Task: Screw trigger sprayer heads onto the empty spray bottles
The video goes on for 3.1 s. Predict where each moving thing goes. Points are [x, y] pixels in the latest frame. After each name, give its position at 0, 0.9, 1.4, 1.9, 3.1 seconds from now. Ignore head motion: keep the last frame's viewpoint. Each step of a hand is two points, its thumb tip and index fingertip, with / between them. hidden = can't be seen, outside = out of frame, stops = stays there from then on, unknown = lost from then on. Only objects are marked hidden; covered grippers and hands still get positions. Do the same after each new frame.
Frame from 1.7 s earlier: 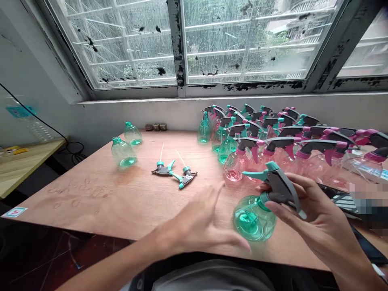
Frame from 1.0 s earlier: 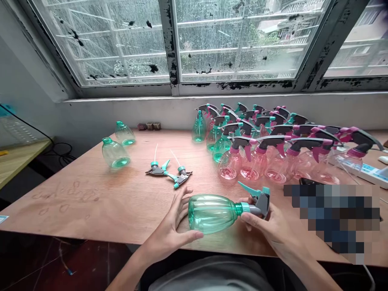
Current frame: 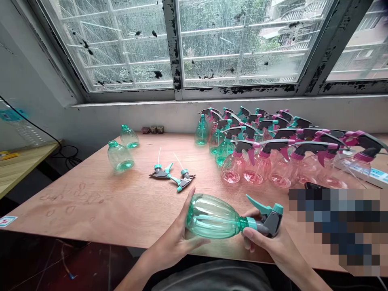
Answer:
left hand: [210, 242]/[192, 189] [206, 247]/[198, 195] [205, 245]/[196, 193] [206, 243]/[195, 192] [206, 238]/[194, 190]
right hand: [243, 228]/[244, 223] [243, 227]/[243, 224] [243, 227]/[240, 221] [242, 225]/[238, 219] [246, 220]/[243, 217]

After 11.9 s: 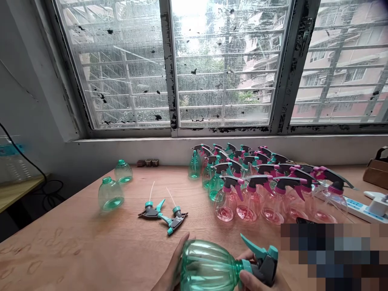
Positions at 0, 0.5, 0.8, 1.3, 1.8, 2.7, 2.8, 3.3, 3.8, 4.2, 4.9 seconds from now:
left hand: [183, 279]/[190, 235] outside/[185, 232] outside/[191, 237] outside/[188, 237] outside/[189, 238] outside/[190, 236] outside/[188, 235] outside/[191, 237] outside/[189, 236] outside/[186, 235] outside/[186, 235]

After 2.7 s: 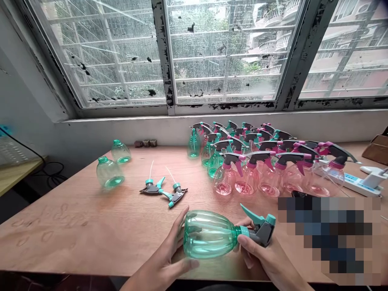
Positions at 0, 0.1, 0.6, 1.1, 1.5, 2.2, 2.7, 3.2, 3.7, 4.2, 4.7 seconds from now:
green spray bottle with teal and grey trigger head: [219, 234] [219, 231] [219, 235] [217, 236] [216, 236] [216, 234] [216, 232] [216, 235] [212, 250] [216, 244] [222, 241]
left hand: [194, 261]/[188, 209] [194, 257]/[186, 208] [191, 258]/[189, 209] [193, 265]/[188, 209] [193, 265]/[185, 208] [193, 258]/[185, 208] [190, 253]/[183, 212] [188, 247]/[186, 213] [189, 249]/[189, 215] outside/[168, 223] [183, 278]/[177, 209]
right hand: [239, 234]/[237, 233] [239, 235]/[236, 230] [237, 235]/[234, 225] [238, 235]/[233, 230] [237, 238]/[233, 230] [235, 240]/[235, 238] [235, 235]/[239, 246] [237, 253]/[236, 257] [229, 272]/[230, 250] [233, 261]/[235, 249] [239, 258]/[239, 250]

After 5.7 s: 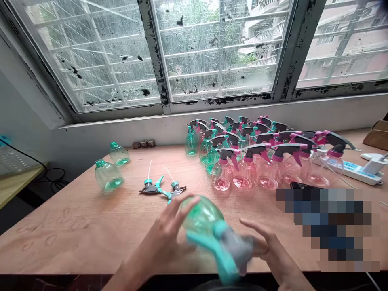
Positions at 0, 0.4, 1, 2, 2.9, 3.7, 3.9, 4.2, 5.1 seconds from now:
green spray bottle with teal and grey trigger head: [209, 228] [185, 155] [189, 153] stops
pale green translucent bottle: [109, 176] [109, 176] [109, 176] [138, 235] [186, 213] [200, 221] [200, 221] [203, 224] [201, 234]
teal and grey trigger sprayer head with tube: [176, 192] [176, 192] [176, 192] [174, 195] [303, 207] [239, 212] [242, 211] [245, 216] [253, 229]
left hand: [193, 233]/[199, 200] [187, 162]/[185, 159] [175, 157]/[173, 152] [154, 233]/[142, 213] [191, 224]/[184, 196] [205, 244]/[193, 200] [192, 236]/[190, 204] [198, 245]/[186, 202] [198, 260]/[185, 205]
right hand: outside/[243, 223] [233, 256]/[228, 223] [229, 257]/[218, 237] [166, 225]/[173, 195] [315, 230]/[297, 209] [253, 224]/[231, 224] [242, 225]/[231, 219] [234, 229]/[231, 219] [230, 238]/[232, 230]

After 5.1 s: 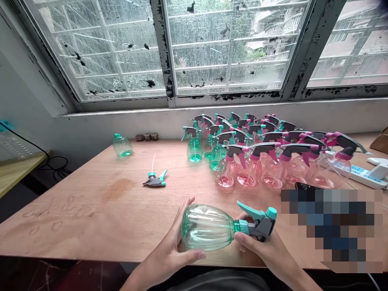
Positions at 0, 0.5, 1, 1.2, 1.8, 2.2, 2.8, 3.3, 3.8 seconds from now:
pale green translucent bottle: [207, 227] [206, 225] [204, 225] [207, 223] [206, 225] [209, 224] [213, 221] [212, 223] [211, 225]
teal and grey trigger sprayer head with tube: [259, 226] [262, 231] [258, 230] [258, 223] [259, 224] [262, 222] [266, 219] [266, 221] [267, 227]
left hand: [203, 252]/[190, 199] [199, 240]/[198, 202] [197, 246]/[190, 199] [201, 249]/[184, 196] [201, 253]/[186, 197] [200, 247]/[190, 198] [187, 201]/[195, 195] [193, 160]/[193, 156] [194, 184]/[190, 197]
right hand: [235, 233]/[236, 225] [232, 239]/[234, 226] [231, 238]/[232, 224] [234, 231]/[236, 229] [235, 230]/[234, 225] [238, 224]/[237, 223] [241, 217]/[242, 220] [240, 220]/[240, 221] [240, 228]/[239, 226]

